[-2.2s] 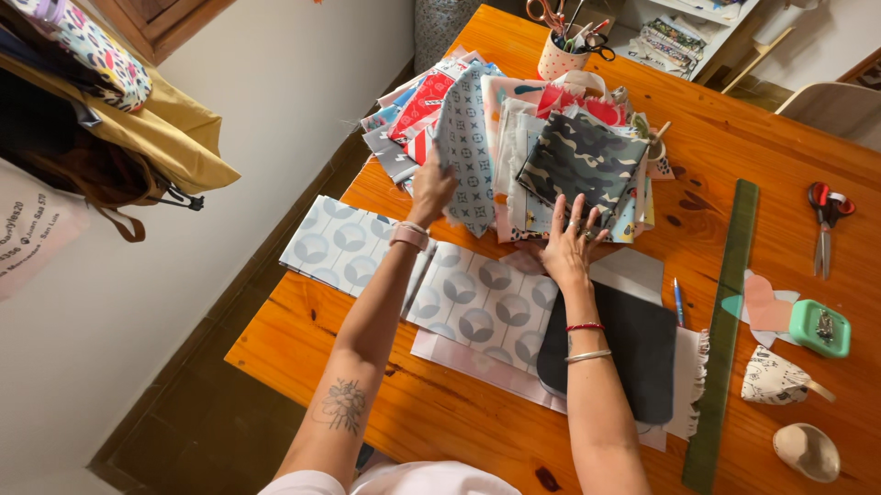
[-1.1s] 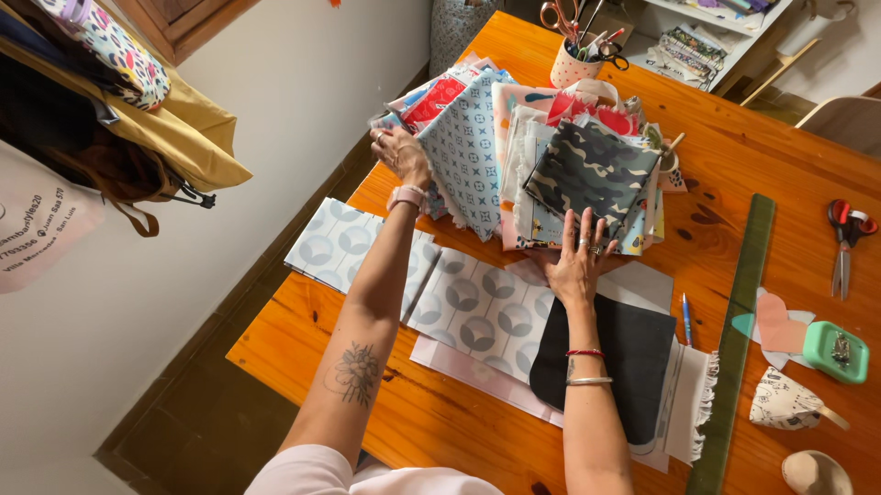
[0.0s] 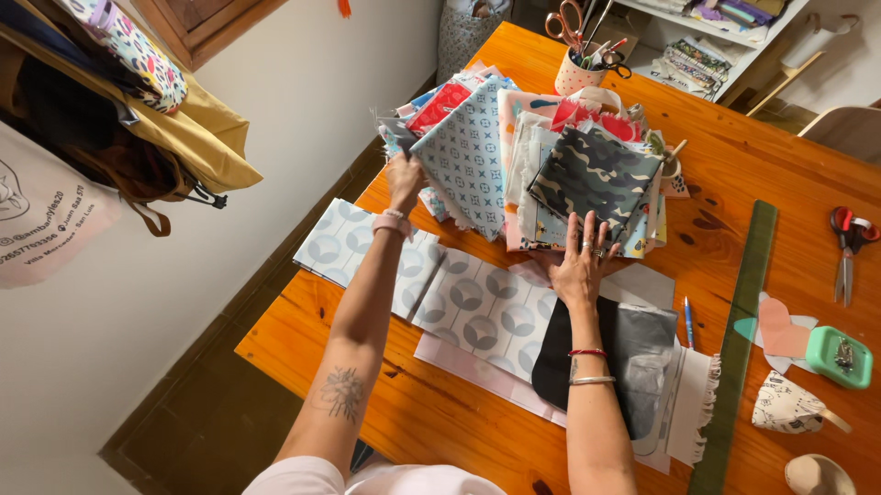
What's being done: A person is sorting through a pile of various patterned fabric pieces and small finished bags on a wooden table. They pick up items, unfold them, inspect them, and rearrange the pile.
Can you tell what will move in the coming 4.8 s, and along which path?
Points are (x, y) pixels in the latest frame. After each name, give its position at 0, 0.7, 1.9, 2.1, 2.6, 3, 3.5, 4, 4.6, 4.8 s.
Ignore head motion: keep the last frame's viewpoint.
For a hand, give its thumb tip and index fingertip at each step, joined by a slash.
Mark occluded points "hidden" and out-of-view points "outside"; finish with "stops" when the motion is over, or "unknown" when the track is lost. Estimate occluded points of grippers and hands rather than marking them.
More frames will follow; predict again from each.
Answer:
dark grey lightning-bolt fabric: (396, 138) (395, 128) (457, 258) (468, 267) (463, 252) (474, 295) (534, 302) (613, 311) (658, 297) (694, 326)
black rounded fabric piece: (595, 360) (558, 345) (442, 315) stops
left hand: (419, 154)/(426, 156) (401, 145)/(406, 147) (367, 272)/(375, 282) (373, 289)/(383, 285) (367, 282)/(369, 278) (441, 360)/(437, 340) (465, 283)/(446, 217) (455, 228)/(462, 194) (433, 166)/(443, 146) (450, 218)/(442, 204)
right hand: (550, 260)/(572, 211) (485, 242)/(522, 191) (548, 278)/(549, 266) (582, 283)/(588, 280) (600, 246)/(611, 249) (509, 278)/(518, 284) (537, 301)/(559, 280) (616, 324)/(634, 309) (662, 324)/(681, 306) (704, 337)/(724, 318)

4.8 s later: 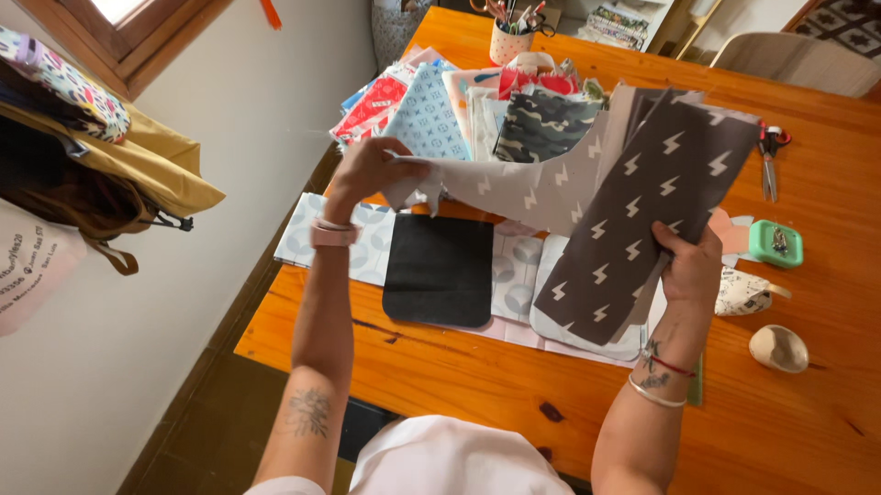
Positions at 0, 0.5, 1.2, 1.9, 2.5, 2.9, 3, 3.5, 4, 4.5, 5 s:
dark grey lightning-bolt fabric: (640, 206) (520, 216) (511, 236) (525, 219) (545, 117) (551, 98) stops
light blue geometric-print fabric: (427, 120) (427, 120) (427, 120) (427, 120) (427, 120) outside (394, 28) outside outside hidden hidden
red patterned fabric: (372, 110) (372, 110) (372, 110) (372, 110) (372, 110) (372, 110) (372, 91) (412, 75) (413, 100) (475, 79) (510, 78)
navy grid and cartoon-print fabric bundle: hidden hidden hidden hidden hidden hidden hidden (375, 92) (375, 98) (431, 70) (458, 71)
left hand: (422, 171)/(412, 162) (514, 90)/(504, 73) (478, 209)/(478, 200) (514, 195)/(508, 193) (399, 157)/(368, 150) (419, 108)/(421, 110) (398, 103)/(394, 106) (432, 140)/(428, 115) (396, 131)/(380, 118) (383, 141)/(378, 129) (422, 153)/(412, 141)
right hand: (654, 223)/(668, 206) (541, 213)/(547, 206) (571, 210)/(580, 200) (548, 214)/(557, 190) (569, 125)/(611, 110) (433, 166)/(440, 136) (452, 144)/(455, 146) (422, 124)/(435, 132) (421, 128)/(433, 136) (450, 127)/(461, 137) (492, 124)/(516, 128)

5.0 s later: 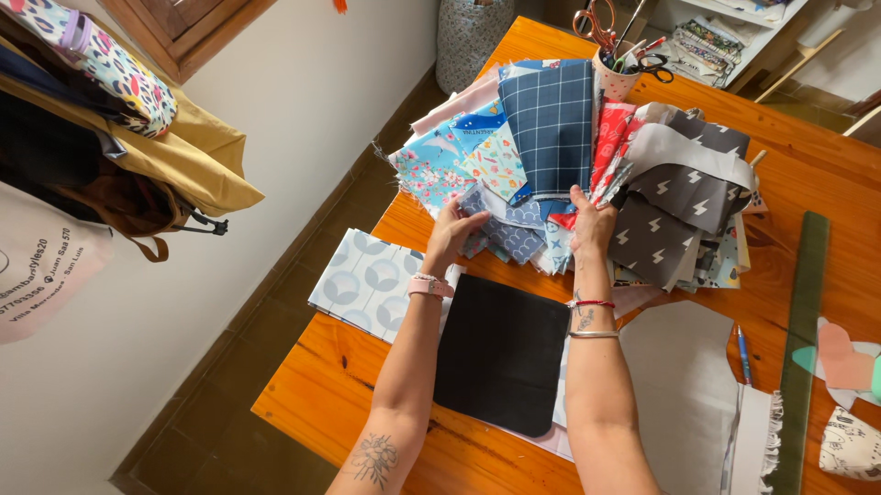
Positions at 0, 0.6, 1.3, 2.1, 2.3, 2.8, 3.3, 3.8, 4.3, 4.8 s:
light grey cut pattern piece: (677, 396) (677, 396) (677, 396) (677, 396) (677, 396) (677, 396) (677, 396) (666, 389) (664, 386) (644, 383)
red patterned fabric: (610, 144) (605, 149) (608, 147) (605, 149) (607, 149) (591, 138) (464, 151) stops
navy grid and cartoon-print fabric bundle: (551, 131) (543, 131) (556, 131) (546, 129) (548, 127) (538, 127) (440, 137) stops
turquoise floral fabric: (434, 165) (439, 172) (495, 147) (458, 155) (497, 149) (456, 162) (460, 242) stops
blue pen: (743, 355) (743, 355) (743, 355) (743, 355) (743, 355) (743, 355) (743, 355) (743, 355) (779, 395) outside
left hand: (489, 212)/(477, 193) (432, 182)/(391, 180) (563, 230)/(557, 193) (470, 178)/(470, 173) (509, 172)/(505, 158) (484, 181)/(471, 200) (477, 219)/(473, 218) outside outside (639, 425)/(637, 349)
right hand: (575, 192)/(601, 197) (571, 192)/(596, 199) (563, 186)/(586, 197) (565, 187)/(585, 198) (570, 185)/(588, 196) (557, 189)/(565, 200) (513, 318)/(517, 277) (661, 385)/(709, 369) (680, 390)/(745, 375) (664, 398)/(715, 375)

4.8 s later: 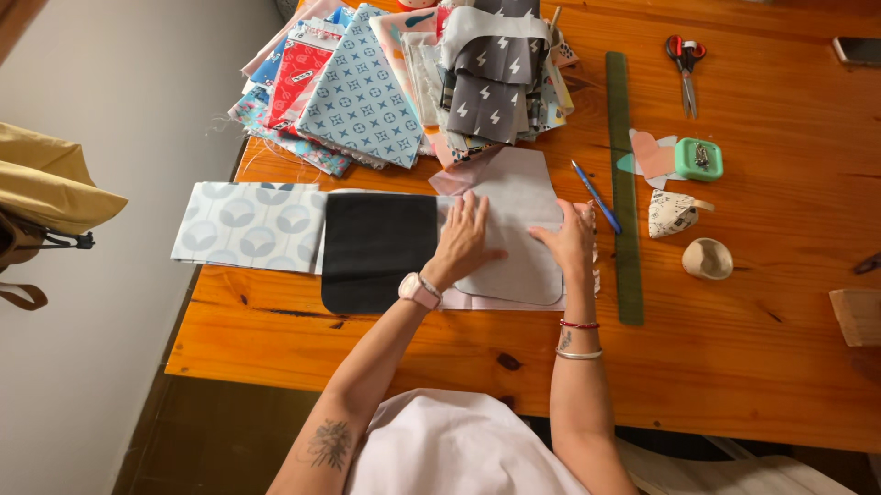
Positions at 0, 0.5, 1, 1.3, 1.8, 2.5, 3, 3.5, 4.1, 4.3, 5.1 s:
black rounded fabric piece: (380, 253) (379, 249) (380, 249) (380, 249) (413, 245) (507, 206) (522, 185) (512, 184) (517, 180) (521, 179) (509, 184)
light grey cut pattern piece: (509, 227) (508, 231) (503, 252) (514, 258) (495, 287) (537, 268) (529, 260) (521, 261) stops
white fabric with blue round flowers: (282, 228) (282, 228) (282, 228) (282, 228) (282, 228) (332, 243) (373, 245) (371, 235) (424, 242) (428, 238) (346, 95)
left hand: (508, 257)/(487, 195) (501, 216)/(476, 165) (499, 193)/(497, 178) (443, 207)/(434, 175) (411, 230)/(382, 197) (230, 250)/(182, 253) (337, 218)/(314, 196) (299, 212)/(284, 210) (385, 228)/(347, 202) (394, 230)/(377, 214) (361, 150)/(328, 143)
right hand: (529, 232)/(560, 199) (538, 235)/(557, 199) (531, 222)/(559, 177) (554, 201)/(557, 197) (500, 210)/(498, 208) (573, 214)/(580, 214) (579, 206)/(580, 193) (568, 207)/(568, 192) (577, 206)/(578, 192) (580, 206)/(580, 191) (572, 203)/(572, 192)

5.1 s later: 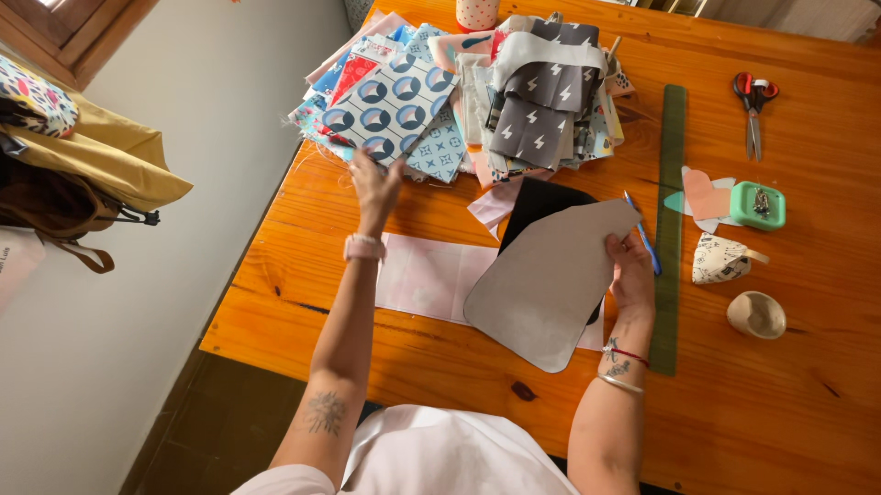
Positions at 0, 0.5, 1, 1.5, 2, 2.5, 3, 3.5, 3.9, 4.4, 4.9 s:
dark grey lightning-bolt fabric: (545, 94) (545, 94) (545, 94) (545, 94) (545, 94) (545, 94) (533, 76) (503, 40) (408, 241) (406, 227) (406, 227)
camouflage fabric: hidden hidden hidden hidden hidden hidden hidden (553, 91) (553, 91) (546, 85) (545, 64)
black rounded fabric piece: (544, 206) (627, 210) (635, 227) (567, 236) (511, 217) (512, 206) (576, 199) (559, 185) (555, 190) (604, 297) (547, 196)
light grey cut pattern piece: (546, 282) (617, 274) (602, 287) (571, 295) (531, 287) (532, 276) (529, 272) (557, 251) stops
white fabric with blue round flowers: (391, 107) (340, 116) stops
pink floral fabric: (440, 281) (480, 299) (426, 255) (427, 242) (403, 134) (386, 84) stops
left hand: (404, 159)/(373, 149) (497, 293)/(494, 251) (421, 210)/(441, 199) (400, 182)/(414, 181) (360, 110)/(367, 92) (483, 95)/(447, 68) (558, 79)/(554, 63) (451, 78)/(460, 54) (386, 236)/(365, 218) (593, 146)/(566, 99) (506, 92)/(509, 88)
right hand: (607, 233)/(609, 221) (691, 245)/(687, 225) (682, 258)/(690, 241) (614, 240)/(624, 239) (578, 228)/(582, 229) (579, 217)/(583, 221) (582, 219)/(590, 218) (625, 226)/(652, 211) (623, 230)/(639, 223) (624, 223)/(630, 224) (623, 225)/(630, 225)

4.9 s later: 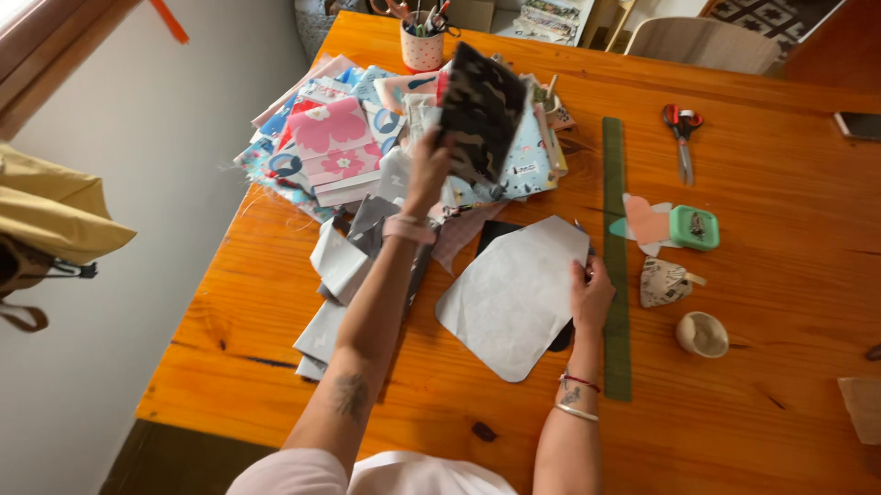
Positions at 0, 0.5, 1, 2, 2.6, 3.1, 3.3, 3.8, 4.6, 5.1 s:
dark grey lightning-bolt fabric: (351, 282) (351, 282) (351, 282) (351, 282) (351, 282) (333, 324) (368, 303) (372, 75) (451, 96) (451, 96)
camouflage fabric: (482, 113) (402, 179) (412, 185) (366, 186) (414, 207) (427, 209) (427, 209) (427, 209) (423, 194) (406, 206)
black rounded fabric piece: (498, 235) (489, 231) (489, 234) (487, 232) (554, 337) (560, 343) (561, 344) (562, 341) (570, 343) (575, 238)
light grey cut pattern piece: (512, 296) (507, 291) (507, 294) (505, 293) (509, 303) (511, 309) (513, 311) (512, 308) (523, 307) (602, 301)
left hand: (449, 137)/(453, 132) (451, 238)/(409, 178) (369, 186)/(374, 168) (401, 191)/(380, 164) (453, 275)/(432, 216) (372, 318)/(375, 295) (333, 308)/(344, 284) (388, 53)/(399, 23) (488, 224)/(482, 156) (285, 182)/(276, 191)
right hand: (573, 261)/(580, 260) (565, 258)/(573, 257) (565, 260)/(572, 259) (563, 259)/(569, 258) (567, 263)/(576, 261) (573, 269)/(582, 267) (574, 269)/(582, 267) (578, 265)/(583, 268) (586, 267)/(597, 266) (666, 264)/(678, 265)

